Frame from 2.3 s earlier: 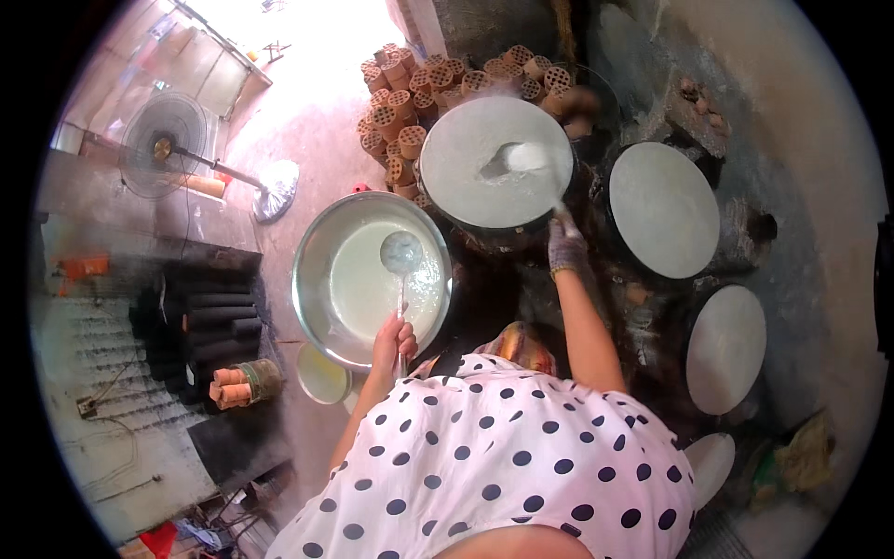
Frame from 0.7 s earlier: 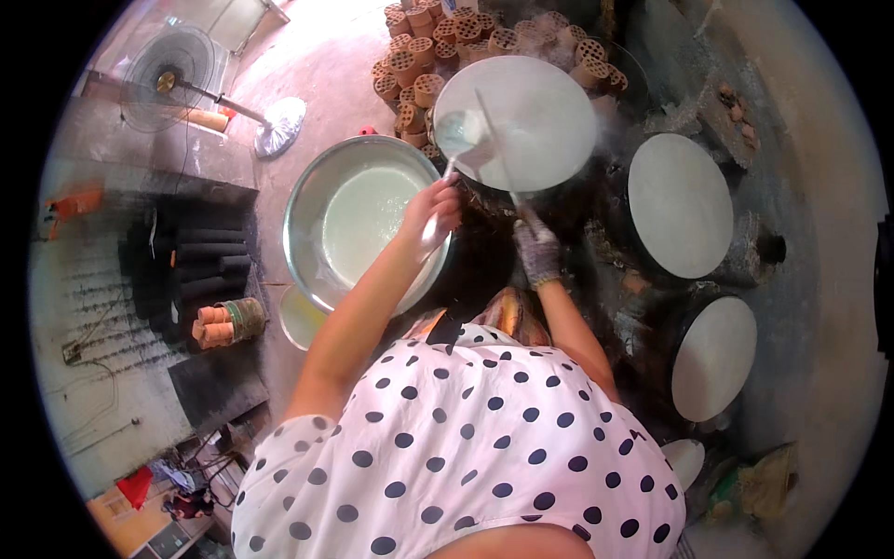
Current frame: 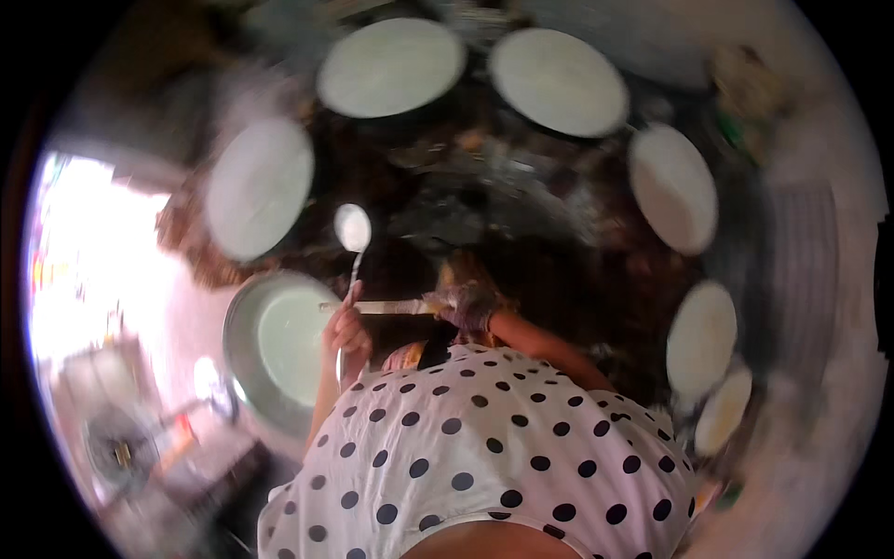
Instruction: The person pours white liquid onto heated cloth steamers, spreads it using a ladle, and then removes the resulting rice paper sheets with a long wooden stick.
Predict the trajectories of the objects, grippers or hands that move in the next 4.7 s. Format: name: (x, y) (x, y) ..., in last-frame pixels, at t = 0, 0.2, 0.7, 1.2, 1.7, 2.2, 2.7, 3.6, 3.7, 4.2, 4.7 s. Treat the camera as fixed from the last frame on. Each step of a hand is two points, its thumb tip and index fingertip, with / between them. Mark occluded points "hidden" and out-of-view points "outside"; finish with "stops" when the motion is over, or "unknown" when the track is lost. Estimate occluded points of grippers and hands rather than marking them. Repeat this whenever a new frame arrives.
metal ladle: (355, 246) (475, 236) (614, 295) (626, 315) (664, 309) (674, 332) (628, 324) (326, 350) (329, 353) (325, 365) (332, 373)
long flat wooden stick: (380, 307) (544, 281) (726, 377) (731, 334) (734, 354) (737, 375) (715, 362) (409, 313) (393, 315) (342, 370) (359, 383)
round rice paper sheet: (701, 338) (701, 338) (701, 338) (683, 339) (739, 372) (739, 423) (726, 412) stops
left hand: (341, 311)/(355, 292) (434, 317)/(445, 297) (573, 344)/(577, 331) (596, 363)/(603, 351) (630, 347)/(637, 340) (647, 362)/(648, 357) (598, 360)/(609, 353) (347, 401)/(347, 384) (342, 393)/(345, 378) (339, 386)/(338, 378) (348, 386)/(347, 382)
right hand: (439, 312)/(435, 292) (546, 335)/(555, 324) (693, 392)/(690, 397) (711, 368)/(710, 372) (761, 414)/(762, 412) (724, 429)/(728, 427) (689, 393)/(689, 393) (449, 354)/(447, 350) (438, 354)/(439, 347) (371, 359)/(365, 352) (387, 395)/(379, 381)

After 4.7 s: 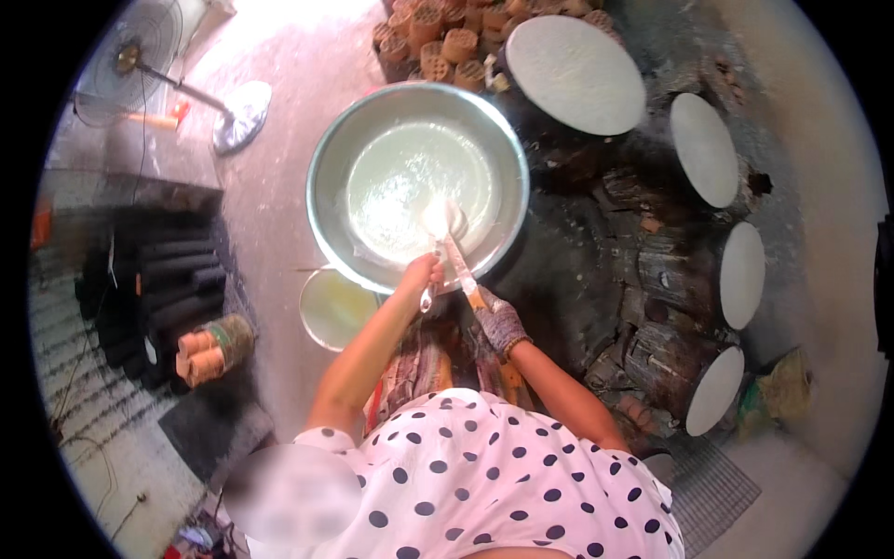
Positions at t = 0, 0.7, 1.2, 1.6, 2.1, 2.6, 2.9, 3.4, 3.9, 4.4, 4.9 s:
metal ladle: (440, 232) (468, 159) (687, 385) (663, 493) (627, 511) (677, 480) (684, 468) (684, 453) (661, 445) stops
long flat wooden stick: (462, 268) (544, 263) (637, 410) (577, 514) (587, 522) (602, 498) (597, 500) (604, 494) (612, 491) (627, 486) (637, 477)
left hand: (440, 257)/(442, 253) (428, 201)/(448, 191) (637, 407)/(647, 395) (644, 485)/(646, 483) (619, 503)/(617, 502) (660, 472)/(665, 467) (670, 454)/(671, 452) (670, 444)/(667, 443) (651, 440)/(646, 439) stops
right hand: (479, 306)/(479, 286) (553, 296)/(565, 272) (592, 451)/(612, 451) (538, 523)/(543, 526) (561, 516)/(560, 517) (588, 486)/(581, 490) (593, 489)/(585, 489) (592, 495)/(581, 491) (592, 487)/(588, 487) (605, 492)/(600, 492) (607, 495)/(603, 494)

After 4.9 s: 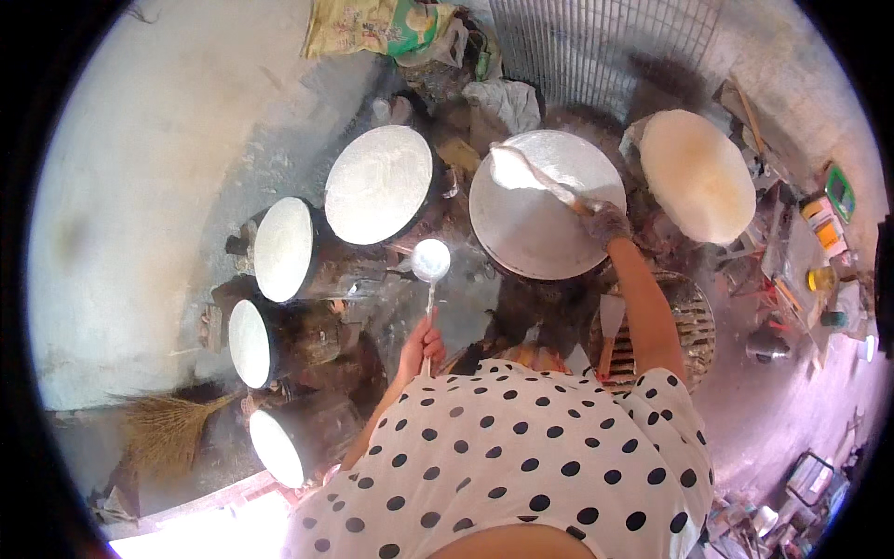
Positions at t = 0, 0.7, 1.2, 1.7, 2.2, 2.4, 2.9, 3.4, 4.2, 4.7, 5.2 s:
metal ladle: (432, 277) (425, 280) (424, 314) (407, 320) (382, 337) (377, 334) (401, 316) (424, 297) (428, 297) (432, 298) (478, 270)
long flat wooden stick: (542, 179) (552, 174) (533, 197) (522, 196) (493, 229) (527, 247) (558, 258) (589, 242) (600, 232) (578, 230) (585, 211)
left hand: (425, 321)/(434, 313) (424, 326)/(432, 318) (422, 354)/(432, 345) (404, 361)/(413, 352) (377, 378)/(387, 367) (375, 375)/(384, 365) (393, 361)/(405, 353) (418, 344)/(429, 333) (424, 345)/(434, 332) (424, 345)/(433, 335) (459, 312)/(469, 304)
right hand: (589, 209)/(596, 205) (594, 211)/(606, 208) (587, 224)/(593, 214) (533, 262)/(544, 257) (485, 275)/(487, 274) (518, 293)/(519, 293) (565, 309)/(558, 314) (598, 299)/(603, 300) (600, 262)/(607, 250) (577, 276)/(585, 266) (603, 273)/(607, 258)

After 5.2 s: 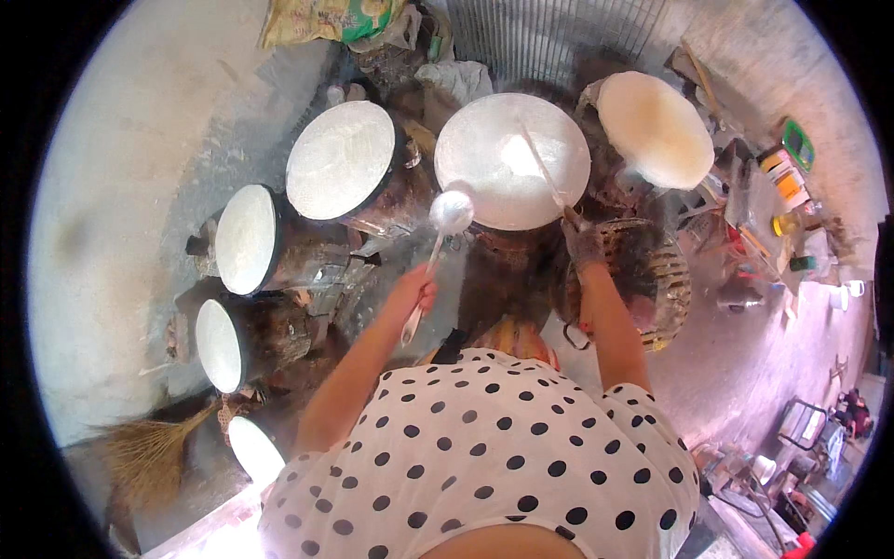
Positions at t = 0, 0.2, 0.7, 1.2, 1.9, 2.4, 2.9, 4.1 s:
metal ladle: (446, 229) (464, 186) (440, 179) (372, 290) (282, 315) (274, 309) (264, 333) (263, 352)
long flat wooden stick: (543, 168) (543, 197) (548, 173) (534, 214) (420, 149) (415, 83) (260, 139) (215, 221)
left hand: (432, 273)/(440, 265) (457, 228)/(464, 225) (431, 242)/(444, 227) (363, 344)/(376, 333) (293, 355)/(298, 343) (287, 344)/(289, 330) (278, 360)/(274, 346) (278, 369)/(280, 360)
right hand: (568, 224)/(570, 211) (584, 250)/(585, 234) (547, 236)/(547, 223) (515, 273)/(533, 260) (399, 205)/(407, 208) (384, 114)/(396, 115) (278, 153)/(292, 146) (237, 201)/(240, 188)

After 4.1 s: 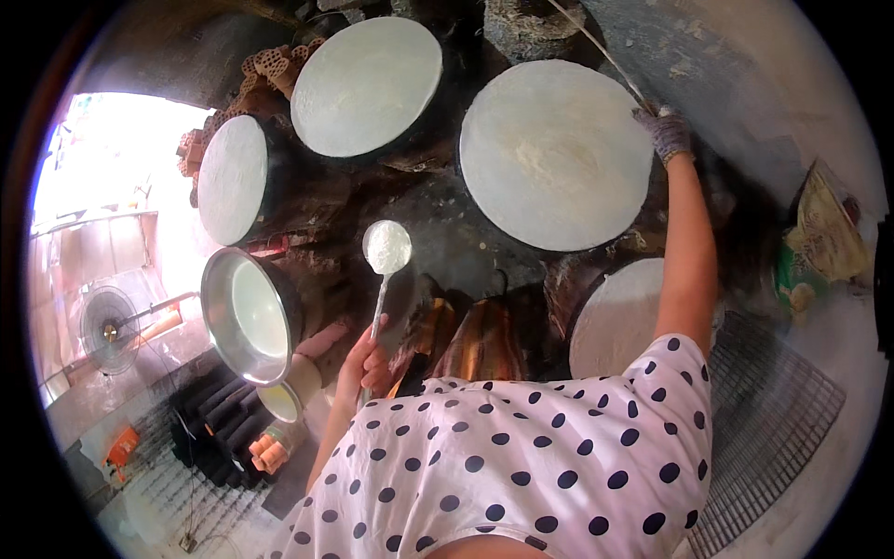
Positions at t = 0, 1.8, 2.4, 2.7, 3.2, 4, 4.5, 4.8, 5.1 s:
metal ladle: (387, 266) (527, 460) (458, 449) (295, 387) (269, 319) (189, 332) (178, 348) (223, 322) (323, 281)
long flat wooden stick: (603, 53) (622, 518) (631, 491) (449, 358) (273, 311) (223, 337) (209, 344) (292, 321) (389, 312)
round rice paper sheet: (556, 154) (598, 557) (591, 533) stops
left hand: (372, 340)/(385, 320) (467, 467)/(483, 463) (408, 462)/(429, 460) (301, 421)/(308, 413) (276, 337)/(279, 334) (209, 357)/(209, 344) (187, 370)/(190, 361) (227, 351)/(235, 341) (306, 323)/(321, 310)
right hand: (634, 112)/(652, 109) (585, 545)/(589, 543) (574, 494)/(579, 492) (454, 413)/(459, 400) (297, 336)/(295, 320) (250, 365)/(243, 346) (240, 361)/(227, 349) (334, 371)/(328, 356) (405, 374)/(417, 363)

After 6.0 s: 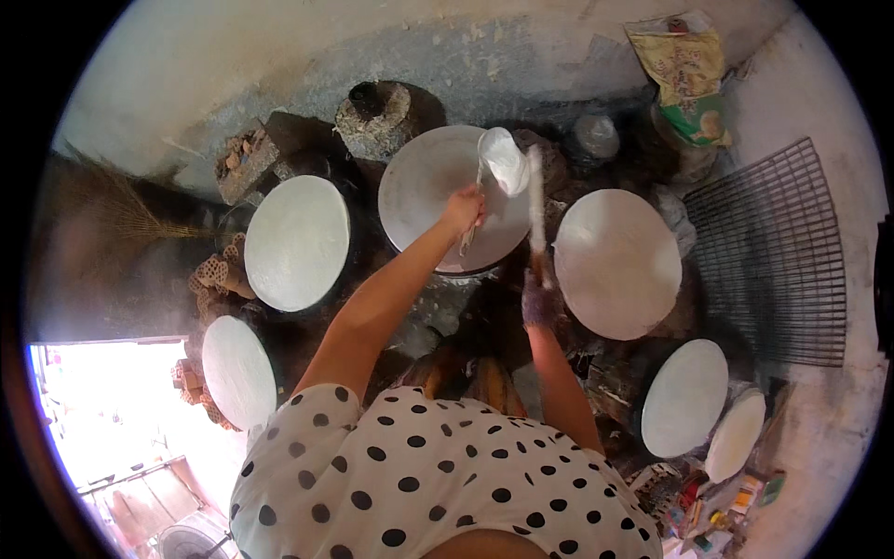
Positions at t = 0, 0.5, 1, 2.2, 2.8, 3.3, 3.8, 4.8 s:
metal ladle: (489, 158) (370, 159) (345, 195) (200, 282) (262, 260) (258, 282) (250, 266) (239, 347)
long flat wooden stick: (536, 212) (502, 179) (473, 167) (463, 168) (449, 189) (451, 174) (433, 199) (416, 232)
left hand: (482, 196)/(487, 194) (370, 210)/(373, 194) (327, 271)/(342, 252) (544, 531)/(613, 527) (587, 485)/(583, 495) (581, 476)/(627, 461) (534, 435)/(599, 418) (306, 379)/(326, 386)
right hand: (529, 266)/(544, 249) (499, 230)/(504, 229) (494, 212)/(496, 211) (495, 205)/(505, 199) (499, 205)/(499, 194) (506, 195)/(508, 181) (490, 201)/(480, 184) (433, 273)/(437, 280)

